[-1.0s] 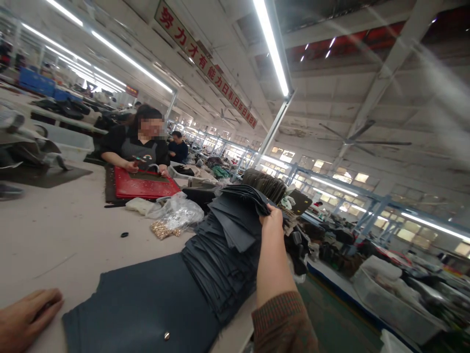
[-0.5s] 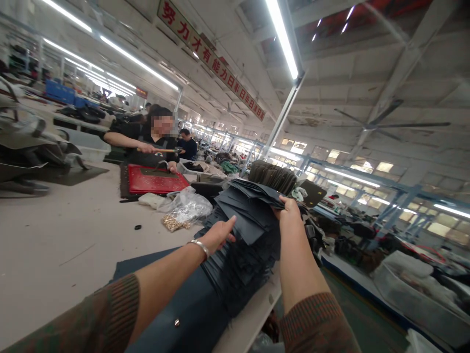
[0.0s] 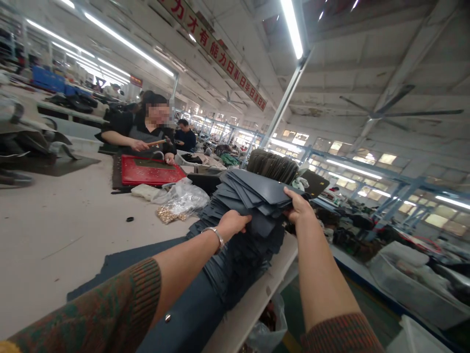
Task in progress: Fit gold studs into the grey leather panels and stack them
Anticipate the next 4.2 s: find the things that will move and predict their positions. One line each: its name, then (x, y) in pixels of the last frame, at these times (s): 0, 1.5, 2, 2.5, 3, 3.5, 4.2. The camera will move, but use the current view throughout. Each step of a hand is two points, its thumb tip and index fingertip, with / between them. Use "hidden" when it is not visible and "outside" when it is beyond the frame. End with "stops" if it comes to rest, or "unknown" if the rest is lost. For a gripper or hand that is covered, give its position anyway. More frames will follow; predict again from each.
left hand: (252, 213)/(247, 220) outside unknown

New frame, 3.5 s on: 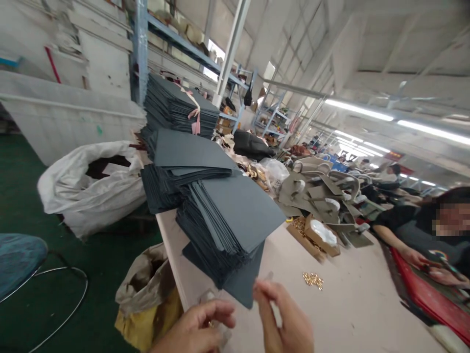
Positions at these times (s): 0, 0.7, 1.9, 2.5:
grey leather panel: (245, 208) (229, 266) outside outside
left hand: (225, 337)/(234, 314) (228, 297)/(225, 305) outside outside
right hand: (259, 291)/(251, 285) (252, 287)/(242, 294) outside outside

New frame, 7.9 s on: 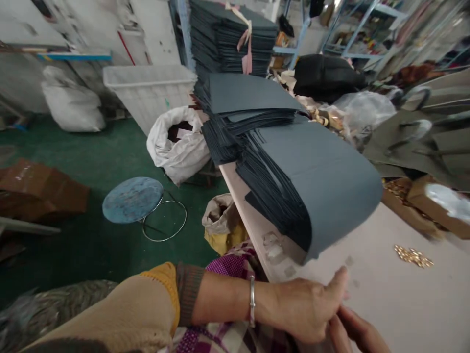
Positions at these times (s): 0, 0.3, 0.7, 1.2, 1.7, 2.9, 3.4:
grey leather panel: (327, 176) (327, 176) (327, 176) (327, 176) (320, 182) (367, 330) (366, 327)
gold stud: hidden hidden hidden (320, 279) hidden (350, 301) (349, 298)

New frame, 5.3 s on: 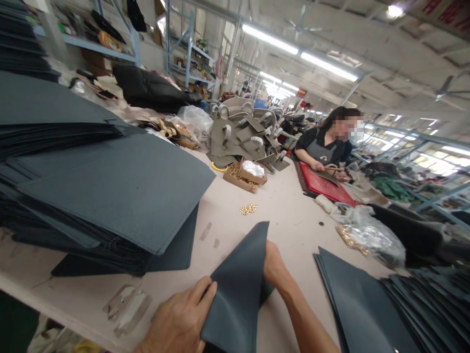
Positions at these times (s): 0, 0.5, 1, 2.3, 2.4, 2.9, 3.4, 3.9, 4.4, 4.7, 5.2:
grey leather panel: (239, 289) (241, 287) (243, 284) (247, 261) (247, 261) (235, 273) (372, 329) (368, 314) stops
grey leather panel: (125, 186) (125, 186) (125, 186) (125, 186) (125, 186) (125, 186) (125, 186) (125, 186) (125, 186) (125, 186) (117, 216)
right hand: (252, 251)/(249, 255) (252, 212)/(254, 212) (274, 205)/(273, 209) (210, 289)/(210, 286) (211, 290)/(212, 286) (238, 275)/(240, 257) (413, 318)/(396, 280) (282, 326)/(274, 306) (178, 318)/(171, 328) (166, 279)/(166, 274) (175, 282)/(173, 276)

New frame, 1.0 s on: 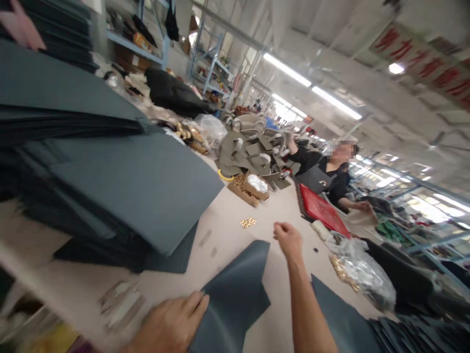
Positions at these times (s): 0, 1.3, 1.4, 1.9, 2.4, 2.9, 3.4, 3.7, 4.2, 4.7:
grey leather panel: (234, 299) (242, 275) (242, 276) (229, 286) outside (357, 352) stops
grey leather panel: (140, 186) (140, 186) (140, 186) (140, 186) (140, 186) (140, 186) (140, 186) (140, 186) (139, 210) (221, 313)
right hand: (276, 222)/(273, 226) (203, 299)/(203, 296) (203, 300)/(205, 296) (233, 288)/(238, 269) outside/(389, 319) (276, 350)/(269, 328) (175, 324)/(167, 333) (172, 281)/(171, 275) (178, 285)/(176, 279) (235, 332)/(231, 324)

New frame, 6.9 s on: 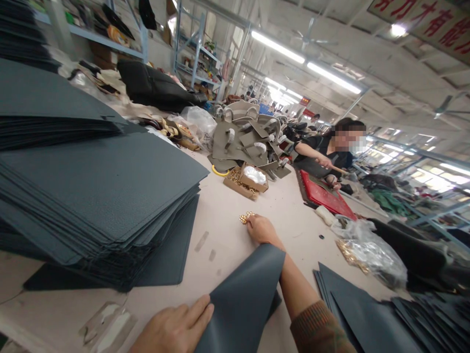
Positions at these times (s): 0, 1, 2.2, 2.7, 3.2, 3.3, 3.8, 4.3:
grey leather panel: (242, 299) outside (265, 281) outside outside outside stops
gold stud: hidden (207, 303) hidden hidden outside outside hidden hidden
left hand: (175, 345)/(214, 312) (183, 342)/(206, 327) unknown
right hand: (248, 224)/(245, 224) (212, 309)/(208, 314) (208, 316)/(212, 301) (307, 346)/(306, 293) outside outside/(404, 347) outside (185, 348)/(170, 344)

